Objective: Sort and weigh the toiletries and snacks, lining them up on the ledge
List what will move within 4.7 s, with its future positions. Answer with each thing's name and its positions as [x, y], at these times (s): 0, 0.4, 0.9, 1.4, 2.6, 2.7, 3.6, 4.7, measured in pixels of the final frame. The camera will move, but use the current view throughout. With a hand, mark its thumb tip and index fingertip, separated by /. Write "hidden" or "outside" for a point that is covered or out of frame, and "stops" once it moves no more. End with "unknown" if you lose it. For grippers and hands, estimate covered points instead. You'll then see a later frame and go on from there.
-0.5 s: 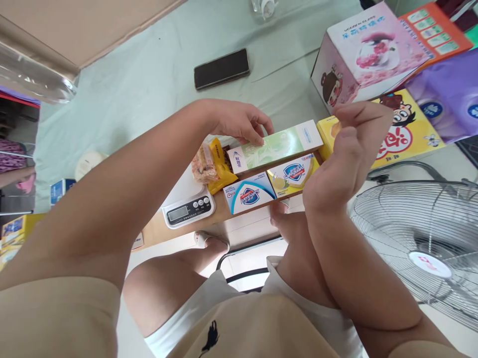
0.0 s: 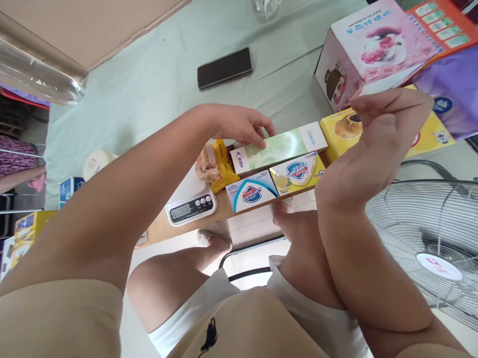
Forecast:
clear-wrapped pastry snack: [208, 163] [208, 163] [208, 163] [208, 163] [216, 164] [217, 163] [216, 160] [222, 159]
left hand: [265, 149]/[276, 145] [270, 143]/[276, 140] [232, 235]/[233, 218] unknown
right hand: [377, 123]/[354, 118] [379, 130]/[360, 120] [249, 188]/[244, 202] [227, 206]/[228, 210] [215, 224]/[220, 232] [215, 223]/[220, 232] [225, 167]/[223, 164] [133, 259]/[122, 251]

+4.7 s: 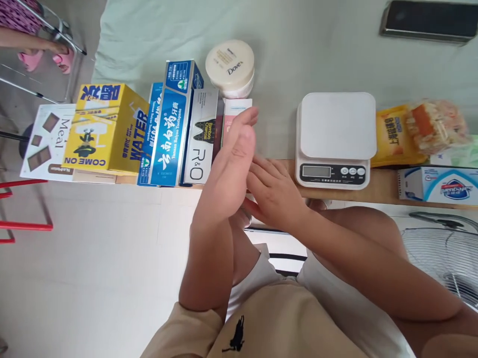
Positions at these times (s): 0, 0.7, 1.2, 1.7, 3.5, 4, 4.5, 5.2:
pink and white toothpaste box: [235, 129] [254, 140] [321, 89] [354, 112] hidden hidden outside outside
left hand: [241, 132]/[263, 110] [262, 142]/[269, 116] [353, 168]/[327, 125] [358, 151]/[356, 123] outside [477, 199]/[434, 169] [466, 202]/[427, 170] [464, 202]/[425, 170]
right hand: [241, 192]/[231, 176] [251, 188]/[250, 164] [308, 173]/[301, 158] [343, 152]/[345, 134] unknown

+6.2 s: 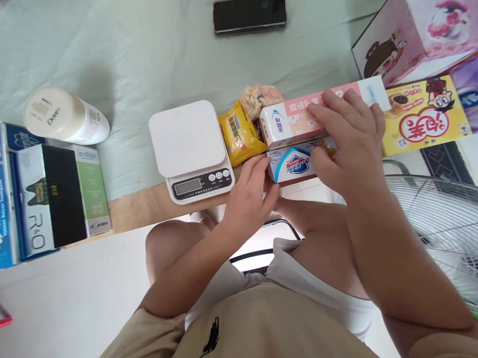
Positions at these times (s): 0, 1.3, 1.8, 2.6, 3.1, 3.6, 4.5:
silver and black R&O toothpaste box: [51, 199] outside [65, 194] [157, 151] [161, 155] [187, 143] [295, 184]
left hand: [272, 182]/[272, 160] outside unknown
right hand: [319, 152]/[305, 113] [95, 258]/[30, 267] [82, 243]/[86, 234] [167, 195]/[164, 179] [189, 181]/[175, 159] [198, 180]/[195, 149] [302, 210]/[313, 162]

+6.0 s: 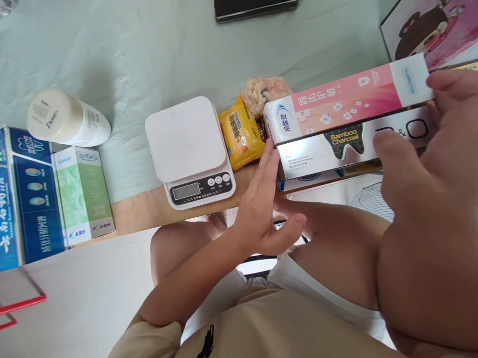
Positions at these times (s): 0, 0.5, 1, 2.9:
green and white toothpaste box: [84, 195] [84, 195] [84, 195] [141, 145]
left hand: [305, 225]/[284, 148] [280, 245]/[256, 157] [76, 266]/[106, 266] [101, 314]/[116, 215]

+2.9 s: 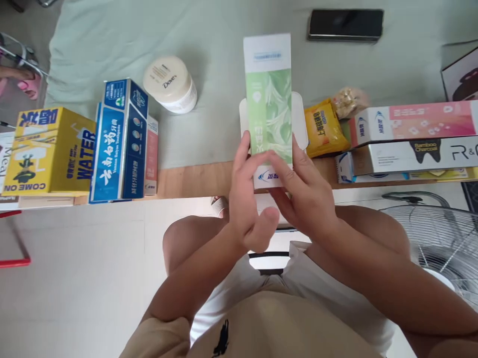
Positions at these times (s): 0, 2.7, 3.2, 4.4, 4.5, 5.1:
green and white toothpaste box: [269, 109] outside outside stops
left hand: [276, 214]/[272, 151] outside outside [219, 160]/[234, 168] [191, 159]/[203, 161] [143, 149]/[166, 131]
right hand: [272, 181]/[259, 152] outside outside [342, 209]/[337, 201] [287, 204]/[277, 197] [169, 115]/[153, 71]

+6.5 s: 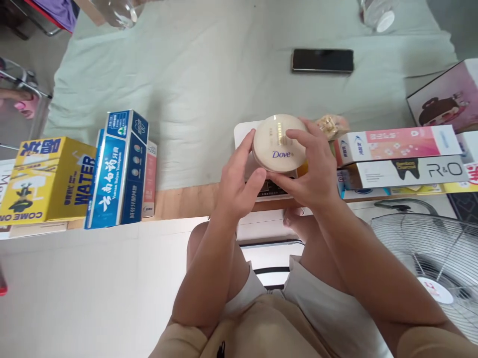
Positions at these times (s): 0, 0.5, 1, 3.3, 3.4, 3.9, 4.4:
cream Dove jar: [279, 145] [278, 142] [274, 145] [444, 103] [444, 103] hidden hidden
left hand: [265, 167]/[262, 131] [271, 174]/[242, 131] [288, 179]/[246, 127] [412, 71]/[436, 63] [318, 115]/[334, 114] [42, 207]/[49, 192] [43, 205]/[102, 191]
right hand: [265, 172]/[284, 137] [290, 175]/[302, 140] [296, 176]/[301, 140] unknown

